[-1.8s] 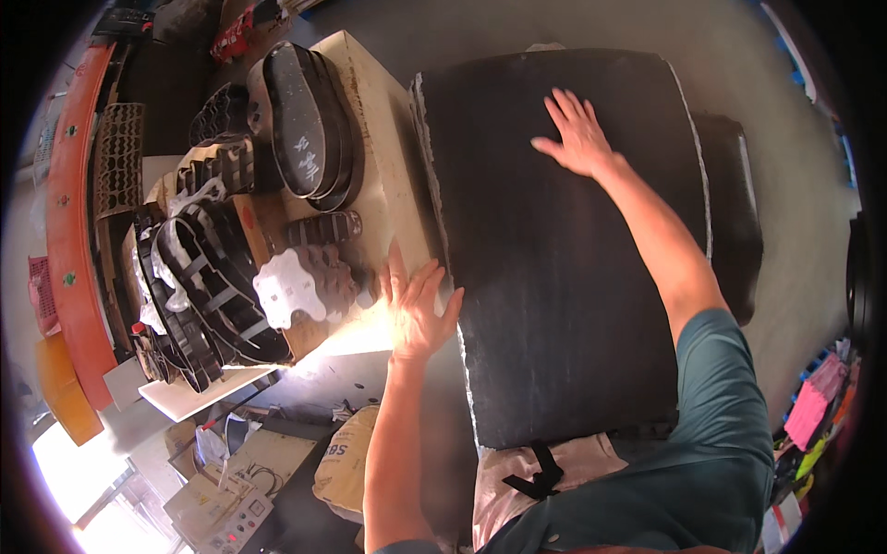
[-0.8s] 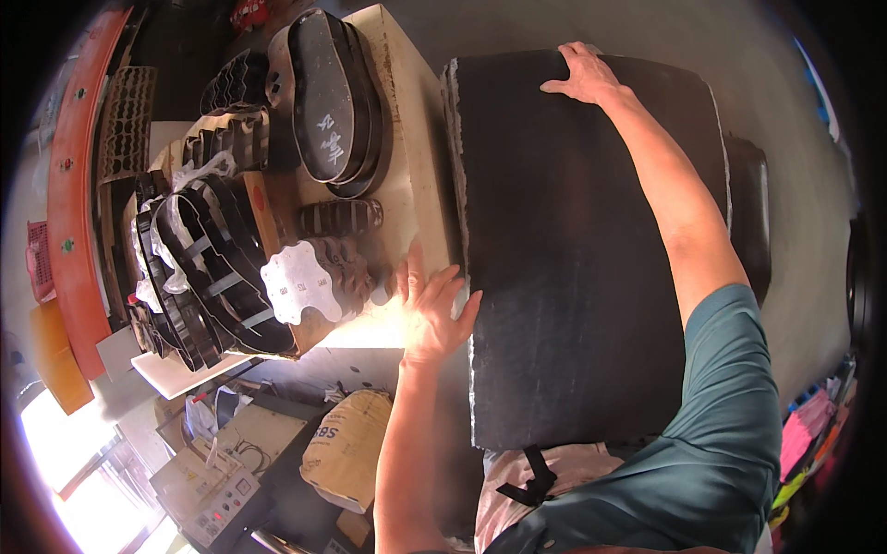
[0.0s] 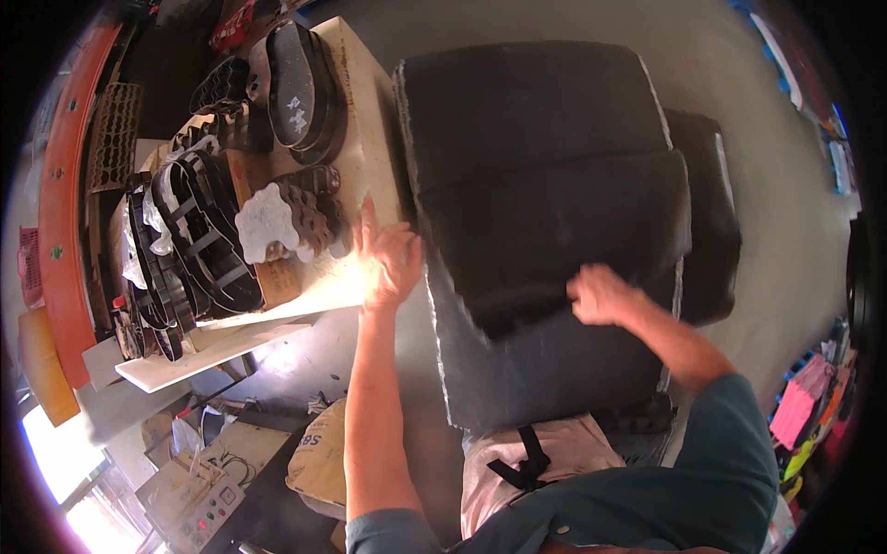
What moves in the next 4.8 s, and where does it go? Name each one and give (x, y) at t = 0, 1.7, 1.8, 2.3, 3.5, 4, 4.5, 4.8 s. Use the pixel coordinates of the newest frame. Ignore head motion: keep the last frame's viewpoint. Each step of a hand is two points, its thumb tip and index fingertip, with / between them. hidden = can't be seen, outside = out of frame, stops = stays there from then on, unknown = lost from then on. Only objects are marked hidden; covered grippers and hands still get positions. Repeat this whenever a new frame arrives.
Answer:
large black rubber sheet: (554, 249) (463, 512) (456, 516) outside outside outside stops
left hand: (412, 241)/(406, 234) (422, 521)/(410, 505) (425, 525)/(410, 508) outside outside outside outside outside
right hand: (577, 305)/(579, 300) outside outside outside outside outside outside outside

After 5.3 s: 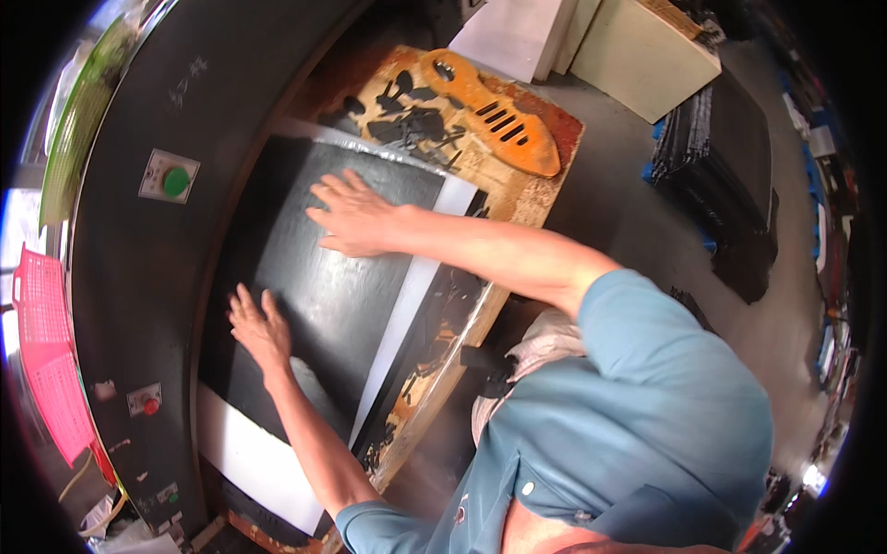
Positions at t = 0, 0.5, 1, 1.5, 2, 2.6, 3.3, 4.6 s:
orange sole-shaped cutting die: (492, 115) (492, 115) (484, 102) (351, 208) (365, 193) (292, 309) (253, 396) hidden
worn sliding press table with white cutting board: (333, 339) (333, 339) (333, 339) (333, 339) (333, 339) (333, 339) (333, 339) (336, 363)
left hand: (274, 296)/(246, 286) (327, 339)/(293, 317) (330, 337)/(295, 316) (334, 329)/(298, 310) (336, 314)/(303, 296) (312, 430)/(280, 427) (295, 426)/(266, 418) (323, 416)/(334, 429)
right hand: (332, 249)/(318, 211) (474, 171)/(473, 115) (514, 154)/(502, 99) (415, 259)/(379, 201) (430, 238)/(390, 188) (362, 356)/(319, 310) (299, 422)/(267, 400) (368, 291)/(375, 288)

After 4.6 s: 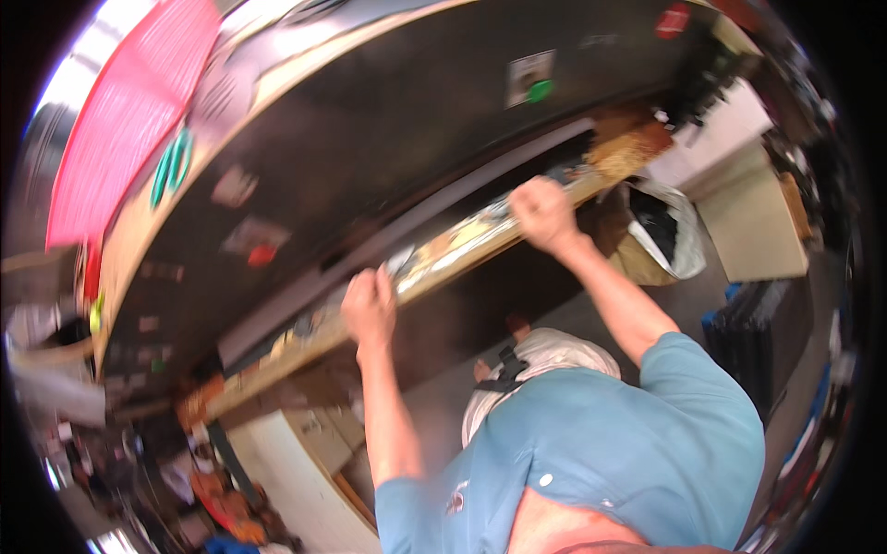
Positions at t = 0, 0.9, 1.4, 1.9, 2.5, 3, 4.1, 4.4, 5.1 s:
orange sole-shaped cutting die: hidden (347, 237) (333, 242) (364, 237) (381, 229) (398, 211) (387, 200) stops
black slotted rubber sole: hidden hidden hidden hidden (346, 280) (283, 307) (360, 326) (379, 344) (221, 342)
worn sliding press table with white cutting board: (409, 249) (433, 239) (373, 274) stops
left hand: (378, 266)/(375, 286) (394, 290)/(389, 305) (330, 295)/(319, 269) (354, 293)/(331, 269) (321, 318)/(332, 310) (260, 351)/(251, 342) (329, 311)/(335, 299) (343, 314)/(353, 306) (195, 310)/(188, 308)
right hand: (513, 187)/(517, 191) (498, 208)/(501, 214) (345, 300)/(344, 241) (382, 269)/(374, 230) (403, 239)/(384, 222) (421, 250)/(415, 204) (337, 305)/(324, 267) (342, 306)/(334, 285) (509, 133)/(515, 139)

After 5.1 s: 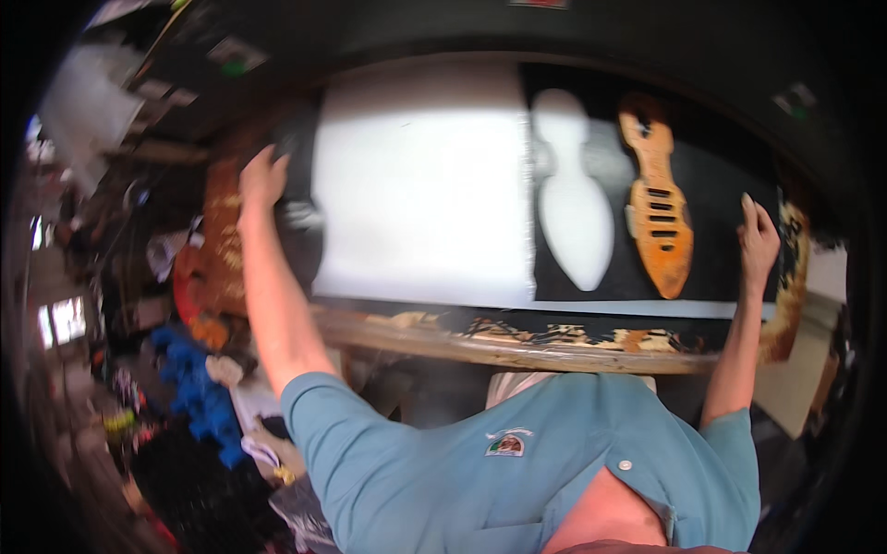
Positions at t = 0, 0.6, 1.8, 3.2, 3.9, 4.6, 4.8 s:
orange sole-shaped cutting die: (658, 201) (658, 185) (635, 214) (635, 214) (638, 171) (679, 197) (681, 202)
black slotted rubber sole: hidden hidden hidden hidden hidden (707, 215) (617, 206)
worn sliding press table with white cutting board: (534, 201) (534, 201) (545, 232) (558, 240) (542, 202) stops
left hand: (283, 158)/(271, 150) (590, 215)/(581, 169) (598, 327)/(592, 332) (608, 320)/(594, 325) (598, 208)/(600, 178) (657, 275)/(655, 236) (564, 242)/(562, 230)
right hand: (744, 201)/(740, 203) (637, 261)/(669, 207) (663, 230)/(684, 200) (717, 307)/(715, 310) (626, 241)/(647, 181) (693, 246)/(677, 195) (698, 247)/(679, 196)

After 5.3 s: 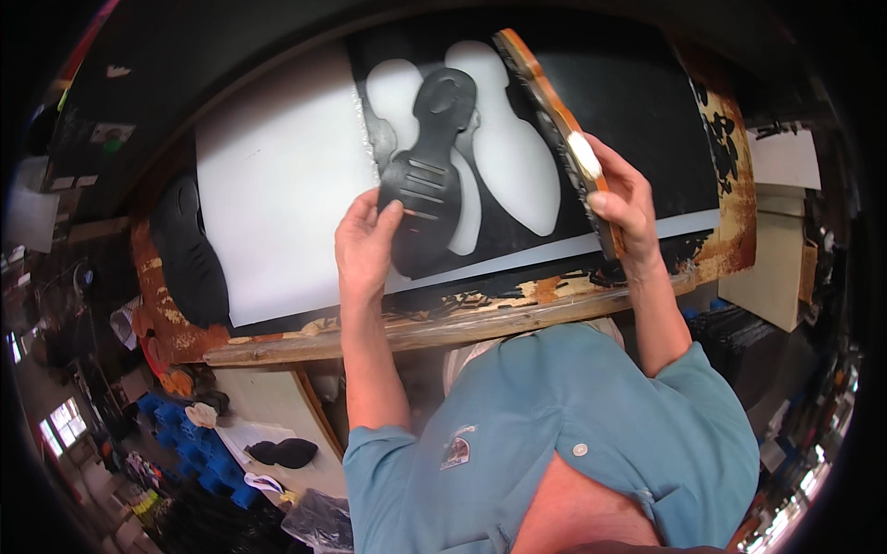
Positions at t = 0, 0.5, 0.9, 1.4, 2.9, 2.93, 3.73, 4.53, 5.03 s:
orange sole-shaped cutting die: (565, 138) (560, 123) (560, 123) (560, 123) (564, 109) (564, 111) (575, 170) stops
black slotted rubber sole: (427, 173) (473, 200) (503, 202) (221, 241) (184, 258) stops
worn sliding press table with white cutting board: (437, 180) (437, 180) (437, 180) (437, 180) (437, 180) (437, 180) (453, 209) (467, 197) (447, 179)
left hand: (398, 211)/(396, 195) (451, 176)/(447, 142) (479, 181)/(485, 155) (188, 227)/(170, 224) (515, 222)/(490, 172) (515, 222)/(491, 172) (528, 285)/(521, 294) (531, 272)/(508, 283) (534, 280)/(519, 287)
right hand: (595, 201)/(578, 138) (492, 140)/(492, 102) (511, 110)/(503, 100) (572, 86)/(558, 75) (555, 182)/(577, 127) (553, 182)/(575, 126) (715, 160)/(712, 166) (638, 242)/(641, 249) (640, 238)/(640, 242)

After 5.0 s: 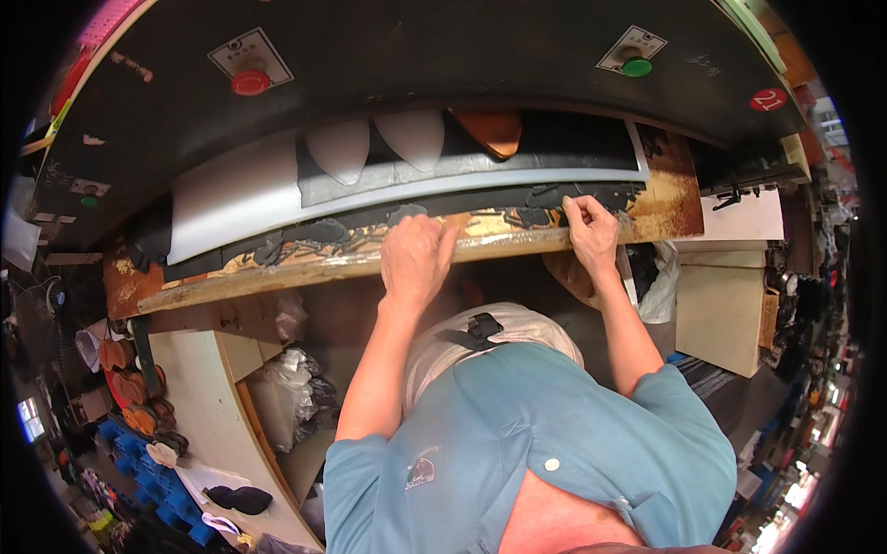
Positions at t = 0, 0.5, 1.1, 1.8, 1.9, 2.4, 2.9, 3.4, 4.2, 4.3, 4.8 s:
orange sole-shaped cutting die: (489, 129) (478, 92) (527, 79) (577, 87) (589, 87) (551, 102) (554, 99) (563, 107) (659, 90) (699, 100) (646, 118)
black slotted rubber sole: hidden hidden (512, 93) (492, 70) (480, 64) (369, 47) (349, 90) (155, 182) (184, 135) stops
left hand: (451, 230)/(436, 238) (450, 117)/(447, 91) (456, 128)/(451, 102) (492, 130)/(492, 138) (486, 125)/(491, 128) (340, 94)/(353, 89) (330, 147)/(333, 136) (146, 197)/(132, 198) (511, 134)/(505, 96) (508, 135)/(501, 99) (505, 131)/(499, 91)
right hand: (566, 200)/(567, 208) (470, 138)/(493, 84) (553, 113)/(537, 84) (603, 118)/(577, 95) (606, 120)/(590, 95) (541, 157)/(560, 116) (551, 159)/(564, 116) (563, 156)/(570, 113) (687, 136)/(660, 103) (748, 146)/(692, 102) (672, 129)/(646, 121)

